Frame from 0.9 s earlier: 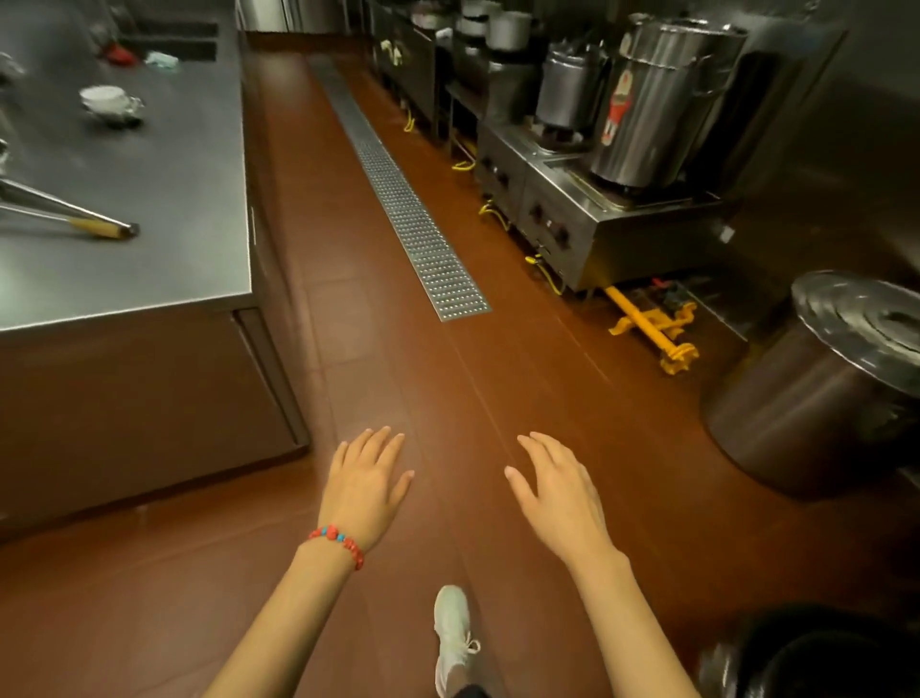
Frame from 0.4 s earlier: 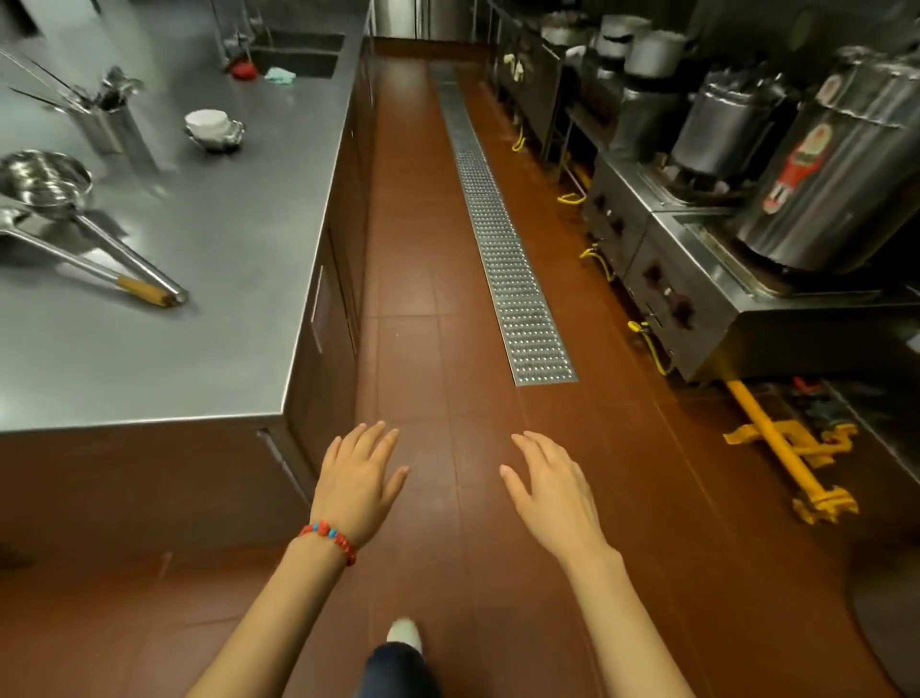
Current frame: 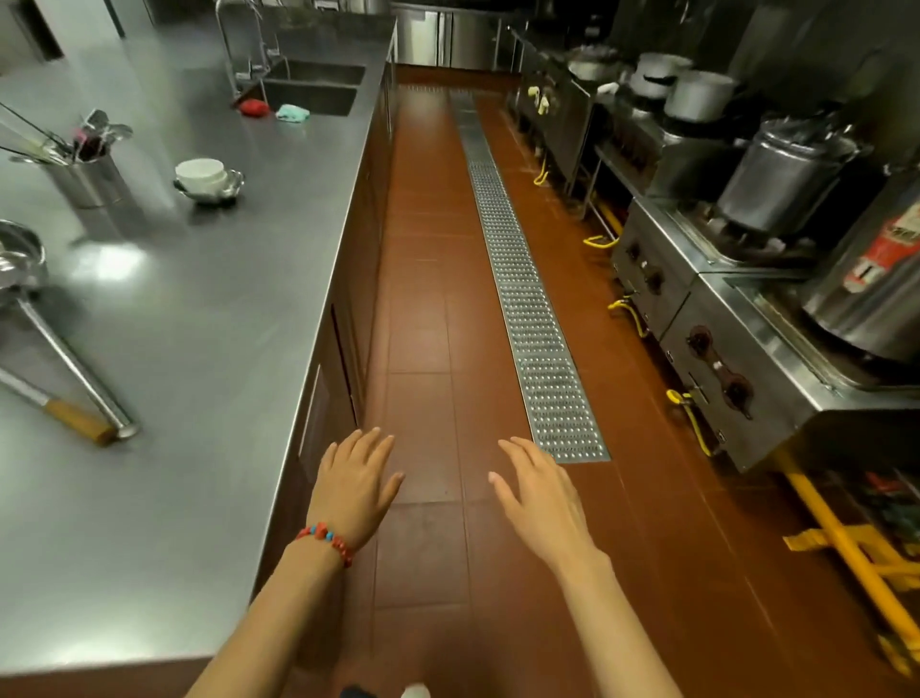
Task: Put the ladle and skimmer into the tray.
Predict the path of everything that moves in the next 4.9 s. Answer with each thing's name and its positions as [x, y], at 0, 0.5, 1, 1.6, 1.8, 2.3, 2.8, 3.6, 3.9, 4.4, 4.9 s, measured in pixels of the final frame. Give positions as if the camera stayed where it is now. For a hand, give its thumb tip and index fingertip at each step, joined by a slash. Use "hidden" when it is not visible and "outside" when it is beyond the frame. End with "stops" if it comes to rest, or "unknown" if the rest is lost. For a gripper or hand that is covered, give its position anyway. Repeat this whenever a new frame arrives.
shallow ladle with wooden grip: [26, 391] [26, 391] [26, 391] [26, 391] [26, 391] [26, 391] [4, 371] [57, 337] [77, 329] [63, 353] [128, 682]
deep all-steel long-handled ladle: [43, 331] [43, 331] [43, 331] [43, 331] [43, 331] [43, 331] [50, 326] [119, 302] [132, 292] [77, 311] [2, 603]
left hand: [402, 467]/[391, 428] [366, 321]/[349, 324] [261, 307]/[233, 299] [143, 339]/[107, 341] [115, 356]/[70, 352] [73, 393]/[53, 418] [93, 399]/[91, 410] [127, 335]/[145, 334] [145, 321]/[166, 323] [176, 327]/[197, 326] [260, 547]/[276, 523]
right hand: [493, 469]/[500, 434] [424, 300]/[421, 283] [307, 264]/[296, 254] [182, 289]/[168, 289] [162, 317]/[150, 322] [104, 359]/[124, 372] [84, 376]/[112, 372] [173, 297]/[184, 310] [189, 282]/[206, 289] [183, 273]/[206, 281] [166, 456]/[204, 455]

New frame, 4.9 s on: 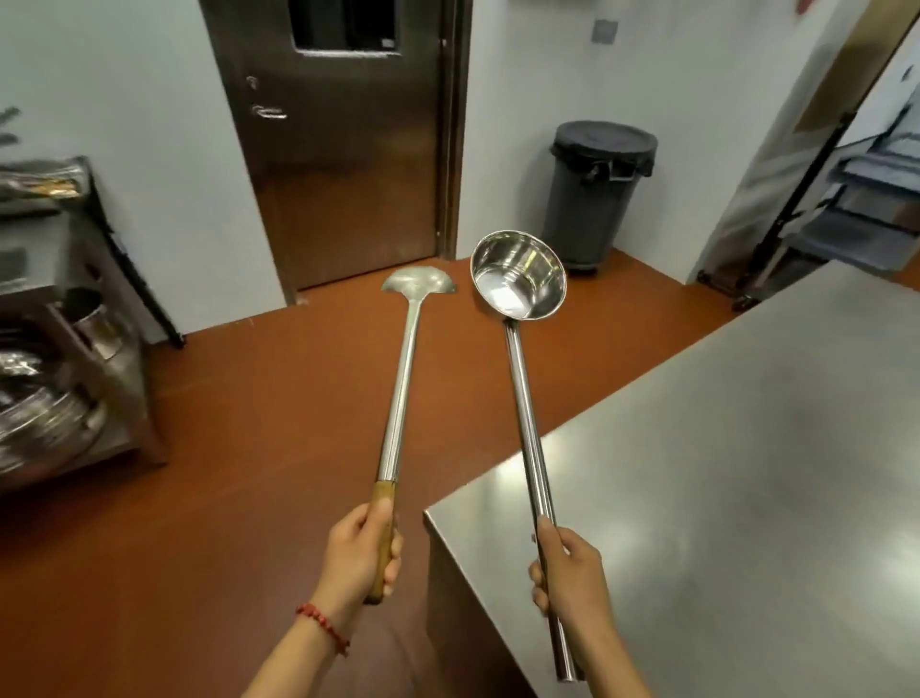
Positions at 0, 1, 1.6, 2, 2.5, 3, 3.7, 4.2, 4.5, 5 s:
shallow ladle with wooden grip: [398, 407] [126, 199] [74, 117] [63, 96] [22, 85] outside outside outside outside [1, 126]
deep all-steel long-handled ladle: [526, 420] [241, 223] [169, 155] [145, 132] [122, 138] [97, 145] [84, 149] [85, 155] [88, 154] [95, 152]
left hand: [390, 498]/[397, 524] [152, 259]/[164, 269] [104, 172]/[117, 181] [91, 147]/[105, 154] [51, 136]/[64, 141] [26, 142]/[39, 146] [24, 155]/[39, 159] [32, 170]/[46, 179] [37, 173]/[44, 184] [51, 177]/[45, 186]
right hand: [538, 516]/[525, 548] [257, 240]/[263, 250] [192, 169]/[200, 174] [175, 146]/[186, 151] [153, 145]/[164, 150] [131, 150]/[141, 155] [121, 157]/[130, 165] [124, 165]/[131, 171] [125, 165]/[134, 170] [132, 164]/[140, 171]

